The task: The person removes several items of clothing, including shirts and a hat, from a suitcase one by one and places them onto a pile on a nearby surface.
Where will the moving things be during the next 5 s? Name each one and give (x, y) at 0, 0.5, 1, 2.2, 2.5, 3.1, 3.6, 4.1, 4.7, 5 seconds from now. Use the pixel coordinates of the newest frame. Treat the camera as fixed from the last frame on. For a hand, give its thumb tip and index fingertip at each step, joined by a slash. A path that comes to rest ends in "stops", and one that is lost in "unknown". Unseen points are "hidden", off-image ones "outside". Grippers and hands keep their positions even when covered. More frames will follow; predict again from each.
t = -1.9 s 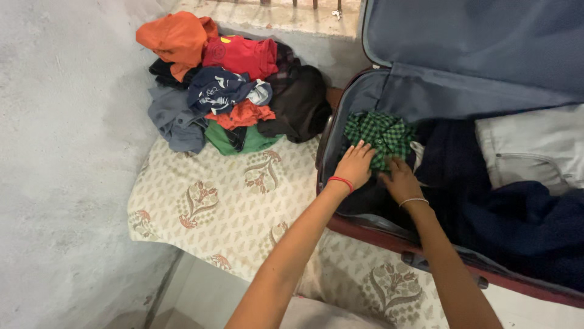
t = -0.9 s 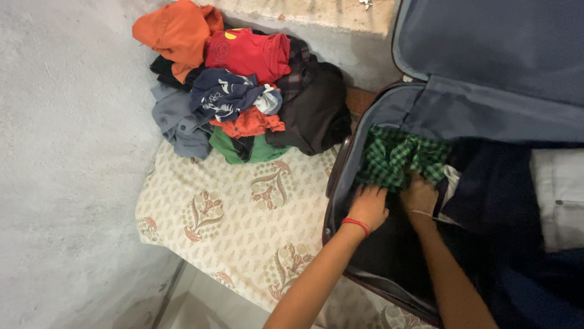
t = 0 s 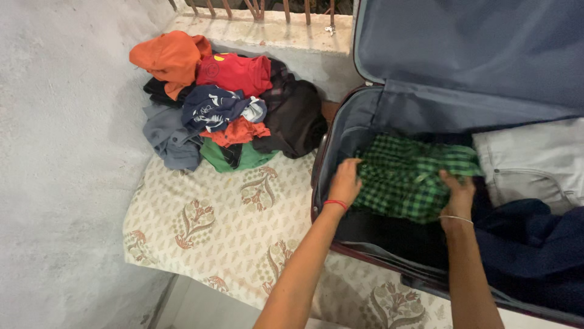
green checkered shirt: (409, 178) (412, 186) (386, 182) (382, 188) (396, 179) (388, 169) (399, 166) (355, 154) (281, 132) (290, 137)
left hand: (358, 180)/(359, 161) (362, 170)/(360, 167) (374, 170)/(378, 170) (386, 185)/(388, 180) (383, 182)/(362, 161) (366, 171)/(372, 162) (357, 141)/(358, 136) (320, 135)/(337, 132) (256, 116)/(274, 117) (270, 128)/(287, 130)
right hand: (444, 172)/(460, 168) (454, 169)/(484, 174) (382, 193)/(392, 172) (380, 192)/(392, 169) (423, 176)/(417, 169) (415, 173)/(398, 171) (431, 165)/(416, 159) (382, 148)/(365, 147) (294, 132)/(292, 130) (300, 134)/(310, 126)

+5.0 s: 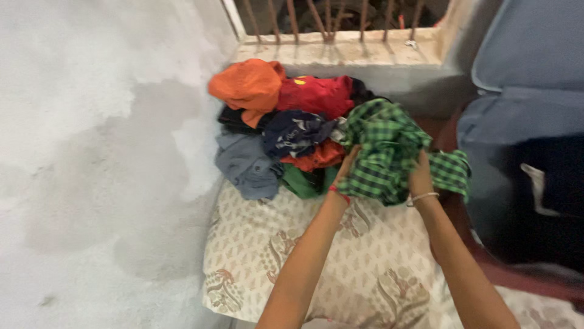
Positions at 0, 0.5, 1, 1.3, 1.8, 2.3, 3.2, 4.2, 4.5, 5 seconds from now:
green checkered shirt: (385, 152) (401, 156) (383, 149) (347, 126) (296, 93) (298, 101) (301, 102) (291, 84) stops
left hand: (358, 143)/(374, 145) (368, 146)/(376, 147) (353, 141)/(365, 139) (318, 113)/(321, 113) (275, 84)/(253, 74) (287, 102)/(287, 89) (287, 83)/(284, 72) (372, 120)/(372, 100) (408, 133)/(410, 111) (485, 150)/(486, 127)
right hand: (408, 148)/(410, 139) (453, 173)/(461, 166) (403, 144)/(413, 128) (369, 127)/(381, 111) (315, 86)/(335, 56) (294, 98)/(294, 86) (314, 92)/(320, 79) (377, 120)/(381, 98) (414, 132)/(418, 108) (493, 151)/(498, 126)

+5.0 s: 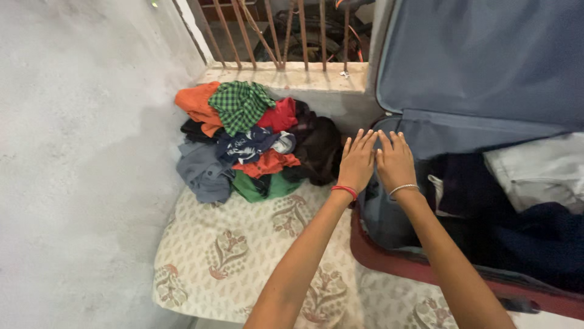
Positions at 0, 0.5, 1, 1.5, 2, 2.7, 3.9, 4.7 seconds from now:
black garment: (449, 236) (449, 236) (449, 236) (417, 236) (432, 236) (439, 233) (417, 200) (426, 198)
left hand: (374, 151)/(374, 133) (406, 172)/(407, 153) (390, 213)/(385, 192) (401, 230)/(395, 211) (417, 234)/(396, 217) (422, 225)/(414, 209) (378, 181)/(363, 173) (414, 198)/(405, 195)
right hand: (379, 151)/(382, 132) (413, 171)/(415, 153) (405, 201)/(410, 183) (413, 233)/(420, 214) (422, 211)/(431, 201) (443, 211)/(444, 208) (423, 174)/(428, 172) (430, 194)/(457, 178)

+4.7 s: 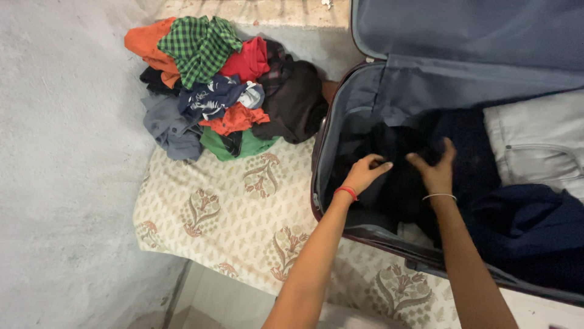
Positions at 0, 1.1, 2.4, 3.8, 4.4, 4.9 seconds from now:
black garment: (398, 172) (391, 160) (394, 154) (287, 118) (265, 97) (252, 79)
left hand: (390, 166)/(382, 160) (360, 156)/(355, 145) (368, 156)/(369, 147) (260, 113)/(267, 104) (235, 99)/(232, 93) (221, 89)/(209, 70)
right hand: (412, 159)/(446, 140) (430, 158)/(431, 150) (412, 167)/(417, 145) (289, 125)/(297, 110) (280, 109)/(284, 78) (266, 83)/(277, 58)

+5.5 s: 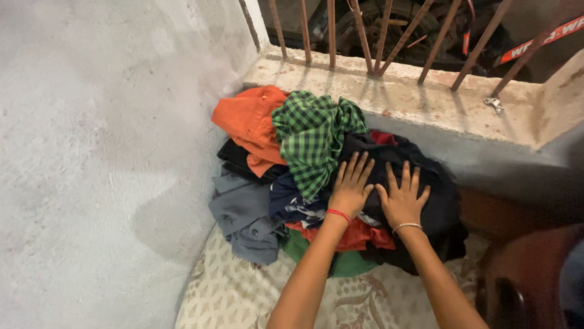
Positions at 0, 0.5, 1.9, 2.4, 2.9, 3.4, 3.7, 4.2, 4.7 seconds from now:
left hand: (372, 186)/(372, 159) (378, 190)/(370, 161) outside outside outside (522, 315)/(505, 300) (525, 303)/(508, 297) outside (497, 305)/(478, 288)
right hand: (377, 187)/(389, 165) (379, 197)/(390, 171) outside outside outside outside outside outside outside

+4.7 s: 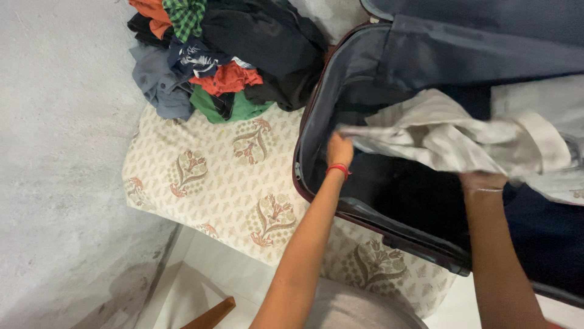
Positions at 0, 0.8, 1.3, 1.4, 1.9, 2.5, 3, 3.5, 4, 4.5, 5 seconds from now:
white striped garment: (449, 139) (437, 151) (388, 151) (395, 152) (448, 142) (387, 158) (434, 127) (420, 141) (412, 146) (381, 125) (255, 83)
left hand: (347, 136)/(342, 131) (403, 158)/(397, 146) (396, 141)/(404, 133) (394, 138)/(403, 131) (391, 163)/(386, 148) (399, 153)/(402, 142) (406, 153)/(395, 138) (390, 140)/(381, 120) (389, 131)/(385, 118) (363, 104)/(361, 92) (253, 72)/(256, 59)
right hand: (500, 133)/(488, 120) (462, 139)/(469, 124) (395, 161)/(411, 133) (416, 142)/(417, 133) (453, 132)/(455, 120) (392, 168)/(413, 133) (466, 135)/(455, 120) (457, 134)/(439, 126) (443, 140)/(419, 138) (447, 125)/(422, 113) (325, 85)/(315, 75)

